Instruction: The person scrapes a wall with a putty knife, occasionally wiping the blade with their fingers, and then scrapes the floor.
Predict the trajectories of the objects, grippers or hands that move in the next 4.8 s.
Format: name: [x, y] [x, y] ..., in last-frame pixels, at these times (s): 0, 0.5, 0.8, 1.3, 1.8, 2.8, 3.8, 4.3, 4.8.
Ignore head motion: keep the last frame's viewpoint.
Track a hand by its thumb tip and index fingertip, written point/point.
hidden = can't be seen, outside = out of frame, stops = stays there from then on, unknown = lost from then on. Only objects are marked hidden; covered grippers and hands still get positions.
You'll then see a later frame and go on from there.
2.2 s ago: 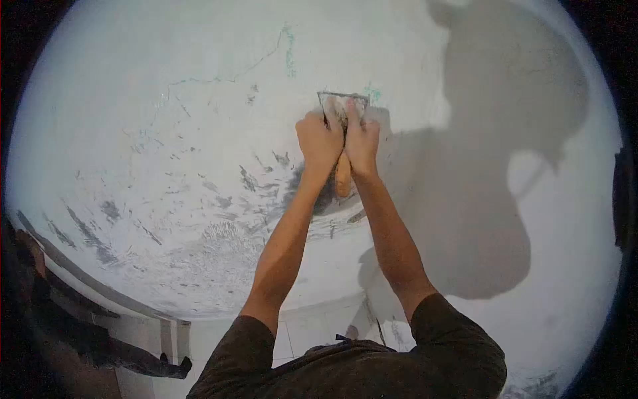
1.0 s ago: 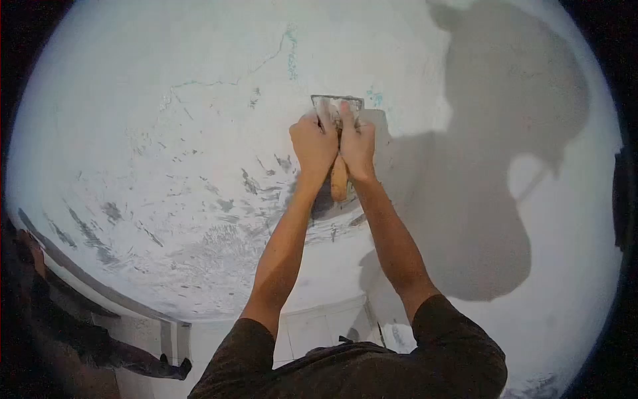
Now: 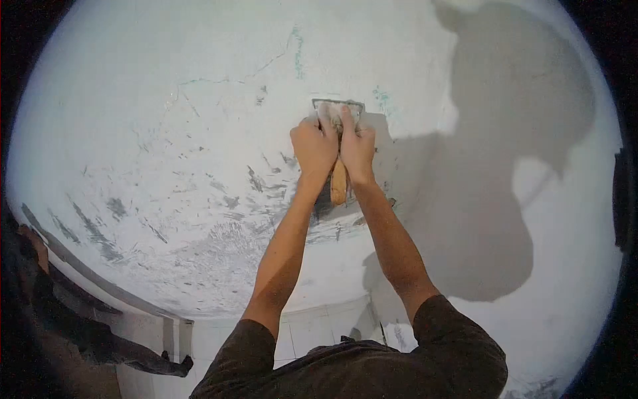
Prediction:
putty knife with wooden handle: [339, 142] [337, 142] [364, 228] [389, 301] [341, 316] [354, 398] [233, 303] [172, 181] [171, 167]
left hand: [324, 105]/[322, 125] [324, 110]/[320, 133] [333, 227]/[328, 242] [283, 341]/[280, 346] [325, 311]/[331, 313] [346, 395]/[344, 394] [223, 296]/[227, 297] [159, 165]/[171, 179] [154, 147]/[164, 156]
right hand: [346, 105]/[339, 128] [345, 112]/[339, 130] [361, 204]/[356, 210] [382, 292]/[389, 290] [341, 299]/[339, 310] outside [228, 309]/[231, 289] [168, 192]/[158, 159] [167, 178]/[157, 141]

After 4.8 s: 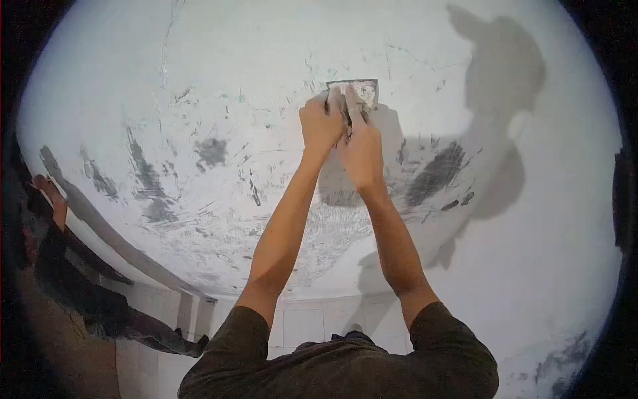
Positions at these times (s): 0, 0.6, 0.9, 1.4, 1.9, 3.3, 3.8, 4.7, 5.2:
putty knife with wooden handle: [352, 116] [351, 118] [351, 116] [351, 117] [355, 116] [365, 113] [352, 239] [418, 277] [427, 262]
left hand: [335, 89]/[334, 104] [337, 87]/[334, 102] [337, 87]/[335, 102] [339, 85]/[334, 99] [341, 85]/[339, 98] [350, 89]/[345, 103] [327, 222]/[326, 227] [399, 266]/[399, 269] [412, 250]/[412, 252]
right hand: [341, 126]/[353, 84] [341, 126]/[353, 85] [340, 126]/[354, 86] [341, 127]/[354, 87] [346, 124]/[357, 85] [354, 128]/[366, 89] [348, 246]/[350, 219] [418, 279]/[416, 272] [428, 261]/[423, 276]

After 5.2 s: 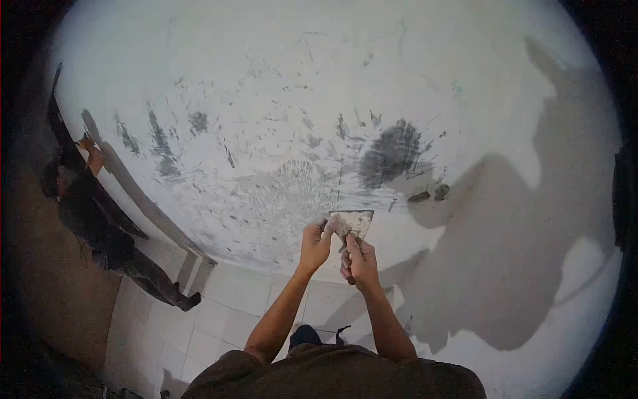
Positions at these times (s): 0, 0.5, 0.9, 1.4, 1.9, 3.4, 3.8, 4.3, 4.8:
putty knife with wooden handle: [351, 239] [311, 157] [281, 104] [275, 97] [276, 100] [275, 92] [275, 97] [272, 91] [274, 90]
left hand: [334, 221]/[337, 226] [299, 131]/[305, 140] [268, 83]/[272, 95] [262, 74]/[267, 86] [262, 75]/[268, 86] [263, 69]/[269, 83] [260, 72]/[266, 84] [260, 67]/[267, 78] [262, 65]/[267, 77]
right hand: [350, 237]/[344, 253] [310, 139]/[309, 149] [278, 81]/[279, 86] [270, 74]/[274, 81] [273, 79]/[275, 91] [272, 71]/[272, 76] [271, 73]/[273, 79] [267, 69]/[269, 75] [272, 69]/[274, 73]

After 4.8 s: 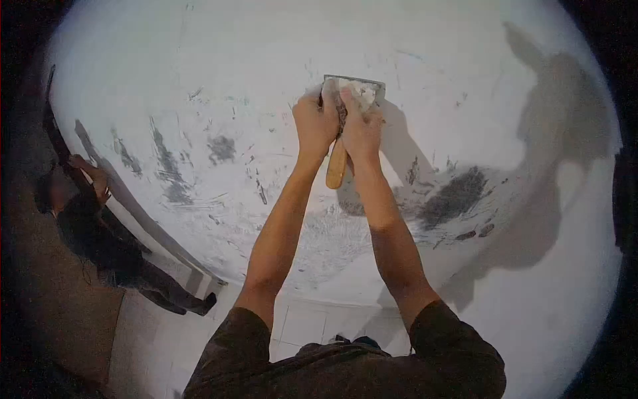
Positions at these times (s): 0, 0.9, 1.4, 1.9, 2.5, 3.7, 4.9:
putty knife with wooden handle: [345, 122] [356, 123] [354, 119] [349, 120] [340, 115] [413, 354] [410, 349]
left hand: [331, 84]/[331, 101] [342, 85]/[341, 104] [337, 82]/[339, 102] [332, 84]/[333, 104] [327, 77]/[328, 99] [291, 361]/[297, 365] [402, 336]/[405, 340]
right hand: [348, 93]/[344, 97] [358, 92]/[353, 104] [350, 95]/[347, 108] [350, 88]/[344, 106] [342, 88]/[338, 106] [405, 340]/[409, 339] [411, 338]/[402, 340]

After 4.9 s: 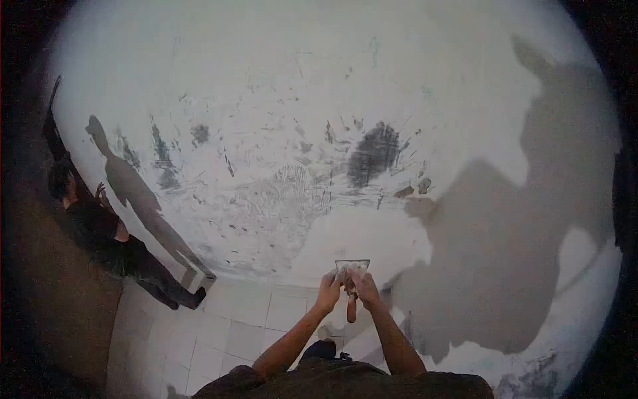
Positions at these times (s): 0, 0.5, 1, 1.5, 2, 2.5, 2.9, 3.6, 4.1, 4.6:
putty knife with wooden handle: [352, 286] [351, 138] [353, 95] [354, 92] [353, 91] [354, 93] [354, 87] [354, 170] [333, 281] [307, 303]
left hand: [342, 272]/[348, 279] [339, 114]/[345, 127] [342, 72]/[339, 82] [343, 69]/[340, 76] [341, 67]/[339, 74] [343, 68]/[340, 76] [342, 64]/[340, 74] [333, 144]/[332, 154] [305, 267]/[311, 273] [273, 289]/[280, 295]
right hand: [349, 272]/[343, 278] [351, 117]/[350, 123] [349, 69]/[350, 75] [350, 65]/[355, 72] [350, 64]/[354, 77] [351, 64]/[354, 74] [351, 59]/[352, 71] [349, 145]/[352, 150] [322, 266]/[325, 272] [301, 292]/[293, 284]

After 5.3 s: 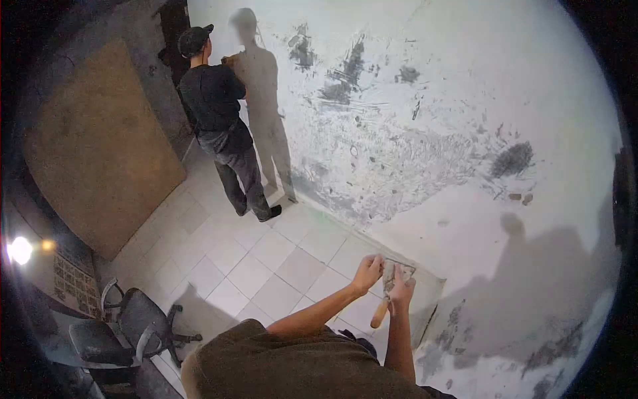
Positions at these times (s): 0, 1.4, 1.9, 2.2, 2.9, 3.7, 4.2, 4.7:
putty knife with wooden handle: [391, 289] [351, 397] outside [352, 389] [389, 334] [509, 384] [564, 367] hidden
left hand: [381, 256]/[385, 265] [264, 318]/[288, 343] [350, 385]/[344, 386] [368, 367]/[355, 376] [410, 307]/[398, 316] [531, 369]/[518, 373] unknown
right hand: [394, 268]/[397, 268] [369, 389]/[369, 387] [364, 387]/[355, 391] [367, 380]/[358, 380] [396, 325]/[386, 326] [527, 379]/[521, 377] unknown

